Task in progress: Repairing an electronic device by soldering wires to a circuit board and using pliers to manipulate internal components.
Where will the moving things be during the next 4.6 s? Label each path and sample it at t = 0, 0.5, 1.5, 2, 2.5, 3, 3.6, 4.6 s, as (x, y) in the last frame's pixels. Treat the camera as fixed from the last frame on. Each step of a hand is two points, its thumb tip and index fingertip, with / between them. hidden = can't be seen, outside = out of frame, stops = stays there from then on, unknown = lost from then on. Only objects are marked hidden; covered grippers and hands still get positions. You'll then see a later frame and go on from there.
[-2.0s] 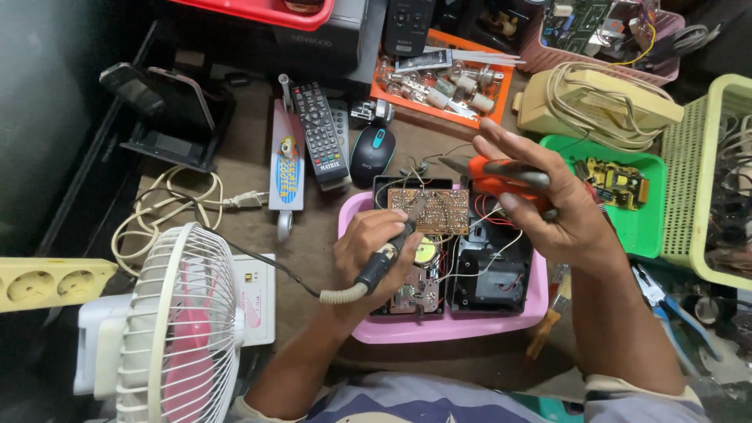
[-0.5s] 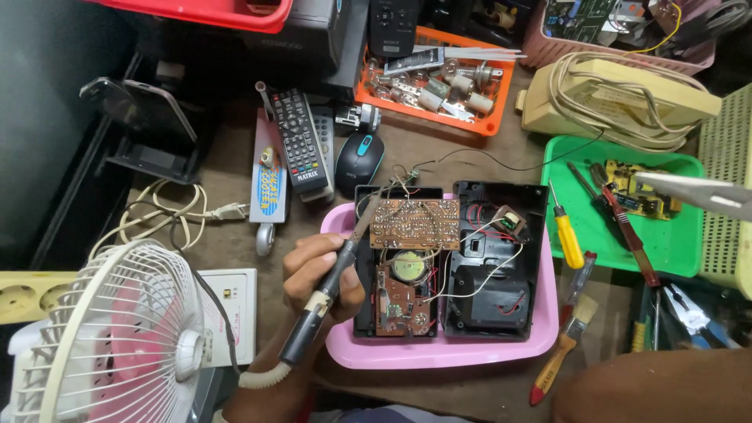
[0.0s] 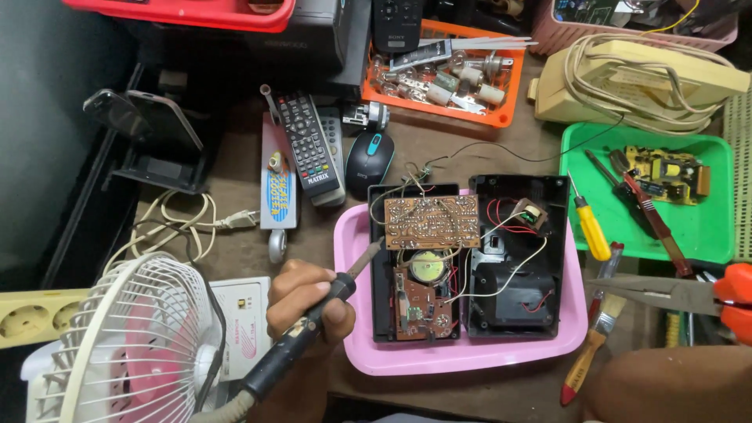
black-handled soldering iron: (308, 325) (307, 320) (324, 262) (284, 214) (290, 158) (283, 195) (296, 214) (304, 219)
orange-handled needle-nose pliers: hidden hidden (589, 222) (623, 224) (608, 199) (574, 177) (569, 192) (547, 183)
left hand: (338, 304)/(318, 290) (343, 310)/(337, 288) (341, 265)/(358, 260) (302, 199)/(324, 211) (307, 149)/(326, 156) (309, 186)/(310, 178) (344, 197)/(320, 182) (345, 200)/(322, 185)

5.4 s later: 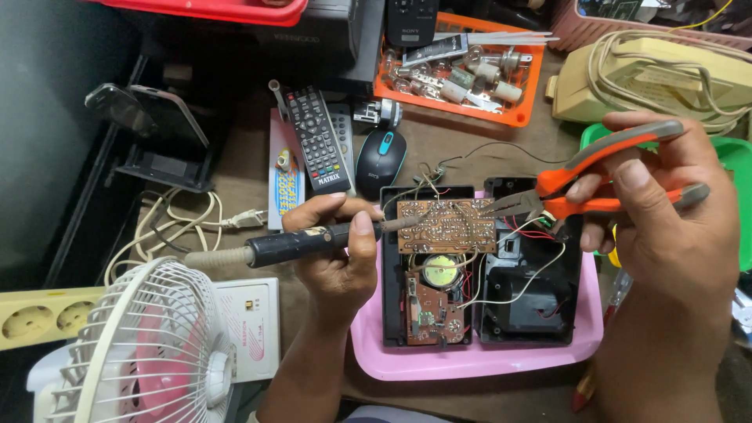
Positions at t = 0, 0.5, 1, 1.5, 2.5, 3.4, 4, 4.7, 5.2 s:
black-handled soldering iron: (315, 241) (313, 244) (322, 245) (328, 243) (330, 242) stops
orange-handled needle-nose pliers: (555, 195) (552, 196) (544, 194) (523, 192) (506, 186) stops
left hand: (361, 219)/(338, 203) (360, 219)/(332, 206) (364, 226)/(356, 218) (367, 223)/(357, 214) stops
right hand: (624, 162)/(617, 120) (628, 166)/(621, 128) (621, 165)/(613, 128) (582, 162)/(582, 127) (553, 156)/(556, 127) (548, 163)/(552, 129) (547, 156)/(549, 126) (544, 154)/(548, 127) (537, 154)/(554, 129)

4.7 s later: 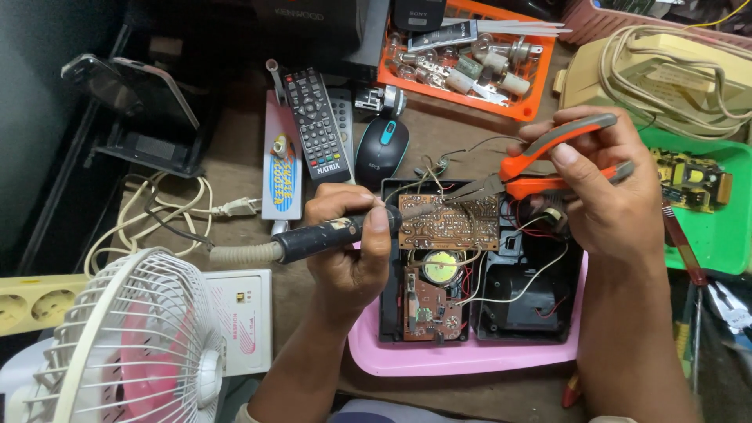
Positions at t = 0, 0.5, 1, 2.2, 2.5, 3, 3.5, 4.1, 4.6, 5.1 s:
orange-handled needle-nose pliers: (515, 179) (516, 180) (517, 181) (518, 179) (519, 179) (518, 178) (518, 178) (514, 184) (521, 197) (522, 201)
right hand: (558, 152)/(563, 123) (551, 151)/(569, 126) (551, 152)/(569, 128) (556, 142)/(570, 125) (559, 139)/(569, 126) (559, 135)/(568, 125) (558, 139)/(568, 124) (564, 156)/(572, 113) (558, 187)/(588, 146) (540, 238)/(556, 167)

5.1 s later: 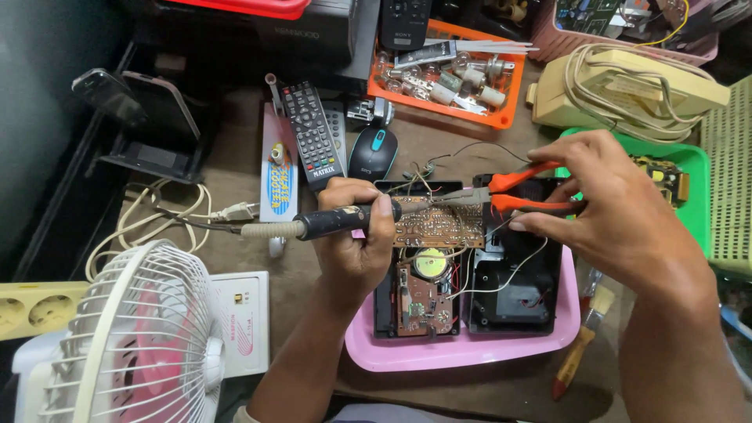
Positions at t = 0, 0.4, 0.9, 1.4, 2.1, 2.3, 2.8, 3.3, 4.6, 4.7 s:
black-handled soldering iron: (345, 219) (349, 218) (349, 220) (346, 235) (339, 231) (335, 228) (331, 225) (328, 217) (323, 208) (323, 207)
orange-handled needle-nose pliers: (503, 194) (500, 193) (539, 188) (542, 195) (528, 194) (527, 195) (517, 193) (507, 196) (502, 201) (502, 201)
left hand: (381, 200)/(372, 198) (383, 200)/(372, 198) (387, 203)/(375, 200) (385, 218)/(370, 210) (377, 211)/(365, 205) (373, 208)/(361, 202) (364, 205)/(356, 200) (360, 200)/(355, 195) (353, 192)/(349, 190) (353, 191)/(350, 190)
right hand: (520, 226)/(530, 162) (539, 190)/(539, 151) (534, 216)/(579, 193) (537, 229)/(539, 159) (529, 220)/(536, 154) (527, 219)/(533, 155) (520, 213)/(524, 152) (559, 202)/(519, 157) (544, 211)/(516, 166) (545, 212)/(515, 168)

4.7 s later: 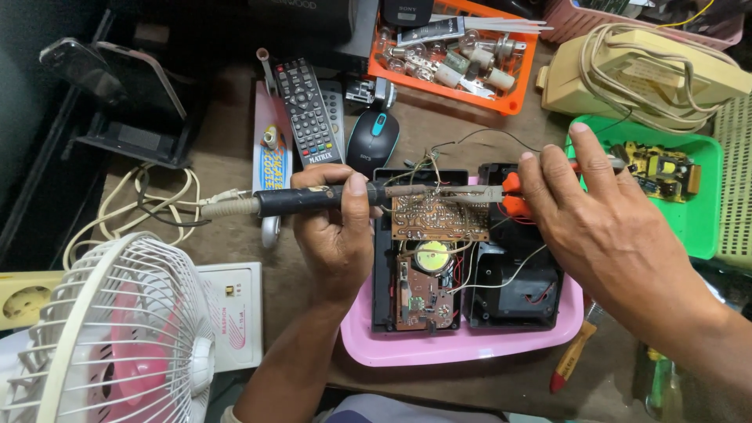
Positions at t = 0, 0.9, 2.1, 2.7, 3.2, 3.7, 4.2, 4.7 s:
black-handled soldering iron: (322, 199) (314, 185) (316, 193) (318, 194) (320, 194) stops
right hand: (558, 207)/(529, 158) (557, 202)/(533, 157) (543, 206)/(521, 160) (551, 190)/(541, 177) (534, 199)/(541, 195) (524, 206)/(537, 196) (529, 206)/(540, 207) (537, 202)/(537, 186)

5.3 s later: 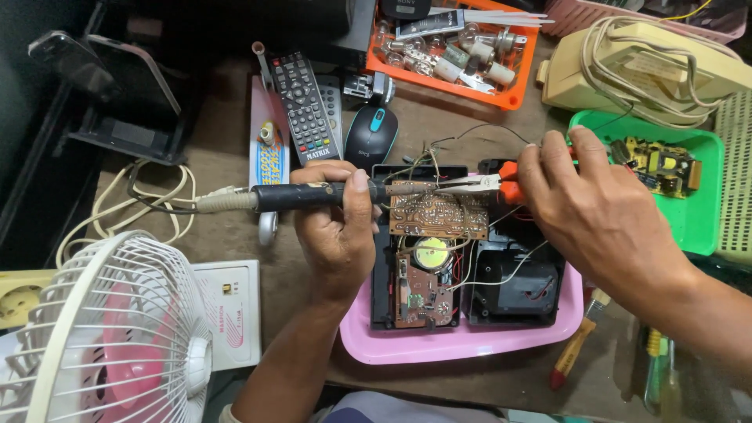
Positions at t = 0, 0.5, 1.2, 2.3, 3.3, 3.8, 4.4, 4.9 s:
orange-handled needle-nose pliers: (509, 182) (513, 181) (512, 181) (516, 193) (526, 185) (528, 175) (523, 175) (519, 177)
right hand: (545, 175)/(543, 151) (544, 174)/(545, 155) (540, 174)/(540, 150) (530, 188)/(550, 185) (553, 181)/(560, 170) (564, 172)/(561, 146) (563, 174)/(552, 139) (566, 171)/(551, 144)

